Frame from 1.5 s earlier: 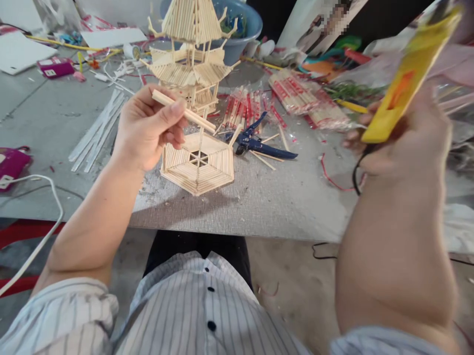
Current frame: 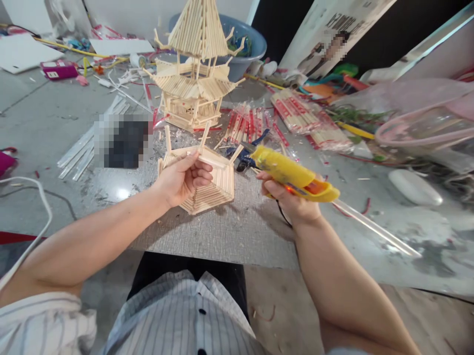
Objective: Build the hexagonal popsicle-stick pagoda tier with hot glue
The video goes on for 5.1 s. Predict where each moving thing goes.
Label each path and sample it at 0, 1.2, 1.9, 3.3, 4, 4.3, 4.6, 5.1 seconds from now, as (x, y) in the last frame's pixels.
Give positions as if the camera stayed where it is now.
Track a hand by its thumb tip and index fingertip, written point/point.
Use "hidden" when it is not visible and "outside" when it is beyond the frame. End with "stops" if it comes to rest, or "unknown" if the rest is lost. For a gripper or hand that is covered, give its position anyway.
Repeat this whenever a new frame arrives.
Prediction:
yellow hot glue gun: (293, 177) (288, 190) (288, 187) (286, 188) (285, 189) (287, 186) (297, 174) (258, 193)
short wooden stick bundle: (199, 158) (203, 164) (202, 161) (202, 160) (201, 159) (202, 159) (206, 157) (188, 145)
left hand: (198, 154)/(206, 165) (197, 159)/(209, 169) (196, 158)/(209, 168) (195, 156)/(210, 168) (195, 154)/(209, 167) (195, 155)/(210, 165) (196, 146)/(209, 156) (192, 135)/(190, 144)
right hand: (261, 183)/(259, 182) (261, 199)/(278, 199) (258, 202)/(285, 200) (257, 199)/(278, 199) (253, 200)/(284, 202) (254, 198)/(283, 200) (271, 191)/(273, 185) (256, 218)/(246, 202)

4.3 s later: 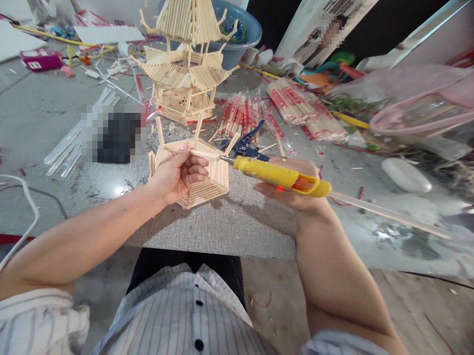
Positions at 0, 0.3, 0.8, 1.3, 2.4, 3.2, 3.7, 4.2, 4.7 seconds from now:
yellow hot glue gun: (280, 177) (291, 164) (251, 185) (232, 195) (231, 192) (229, 195) (234, 193) (248, 182) (260, 173)
short wooden stick bundle: (195, 152) (198, 149) (174, 135) (179, 173) (182, 178) (184, 179) (183, 182) (188, 186) (190, 190)
left hand: (188, 148)/(202, 158) (188, 139)/(202, 148) (178, 124)/(176, 134) (188, 170)/(178, 172) (187, 175)/(179, 178) (189, 176)/(179, 178) (189, 179)/(179, 182) (189, 185)/(183, 189) (193, 192)/(187, 193)
right hand: (248, 190)/(276, 191) (265, 182)/(267, 176) (249, 211)/(240, 195) (240, 215)/(240, 209) (235, 212)/(240, 205) (231, 215)/(246, 204) (237, 213)/(249, 204) unknown

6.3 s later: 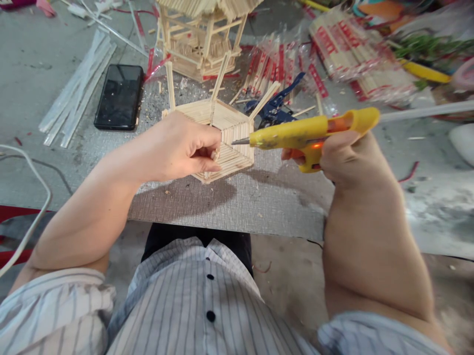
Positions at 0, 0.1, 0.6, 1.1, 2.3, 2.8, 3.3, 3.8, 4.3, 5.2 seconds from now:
yellow hot glue gun: (310, 134) (310, 134) (310, 134) (310, 133) (308, 133) (310, 133) (322, 125) (324, 118) (322, 119) (318, 121)
right hand: (317, 120)/(282, 142) (313, 124)/(280, 138) (307, 131)/(281, 130) (312, 125)/(282, 142) (307, 130)/(280, 134) (318, 121)/(282, 142) (325, 137)/(294, 135) (317, 133)/(296, 125) (320, 134)/(299, 125) (320, 134)/(296, 124)

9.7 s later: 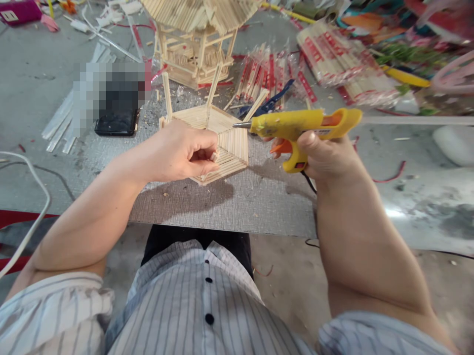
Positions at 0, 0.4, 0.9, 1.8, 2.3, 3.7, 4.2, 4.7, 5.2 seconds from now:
left hand: (214, 165)/(204, 166) (213, 164)/(203, 167) (214, 165)/(205, 167) (214, 165)/(205, 164) (216, 164)/(219, 151) (214, 157)/(219, 158) stops

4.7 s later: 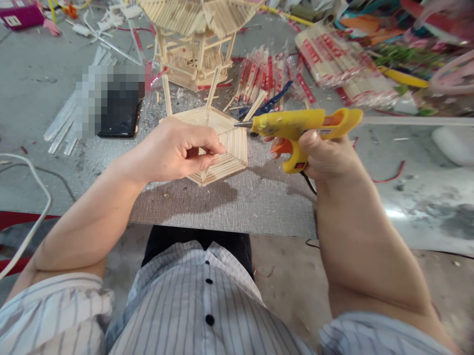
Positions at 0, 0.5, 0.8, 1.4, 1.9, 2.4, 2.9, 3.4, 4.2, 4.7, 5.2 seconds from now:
yellow hot glue gun: (302, 125) (303, 125) (302, 126) (301, 126) (305, 125) (283, 151) (267, 159) (260, 168) (260, 169) (259, 164) (254, 163)
left hand: (214, 157)/(216, 158) (214, 157)/(216, 158) (212, 158)/(218, 160) (215, 158)/(217, 158) (217, 161)/(227, 152) (219, 159)/(217, 163) stops
right hand: (303, 138)/(283, 129) (304, 137)/(281, 133) (302, 137)/(282, 130) (302, 137)/(284, 129) (305, 136)/(283, 130) (278, 169)/(264, 164) (257, 182)/(247, 176) (247, 194)/(267, 183) (244, 195)/(272, 181) (245, 188)/(262, 179) (242, 184)/(238, 174)

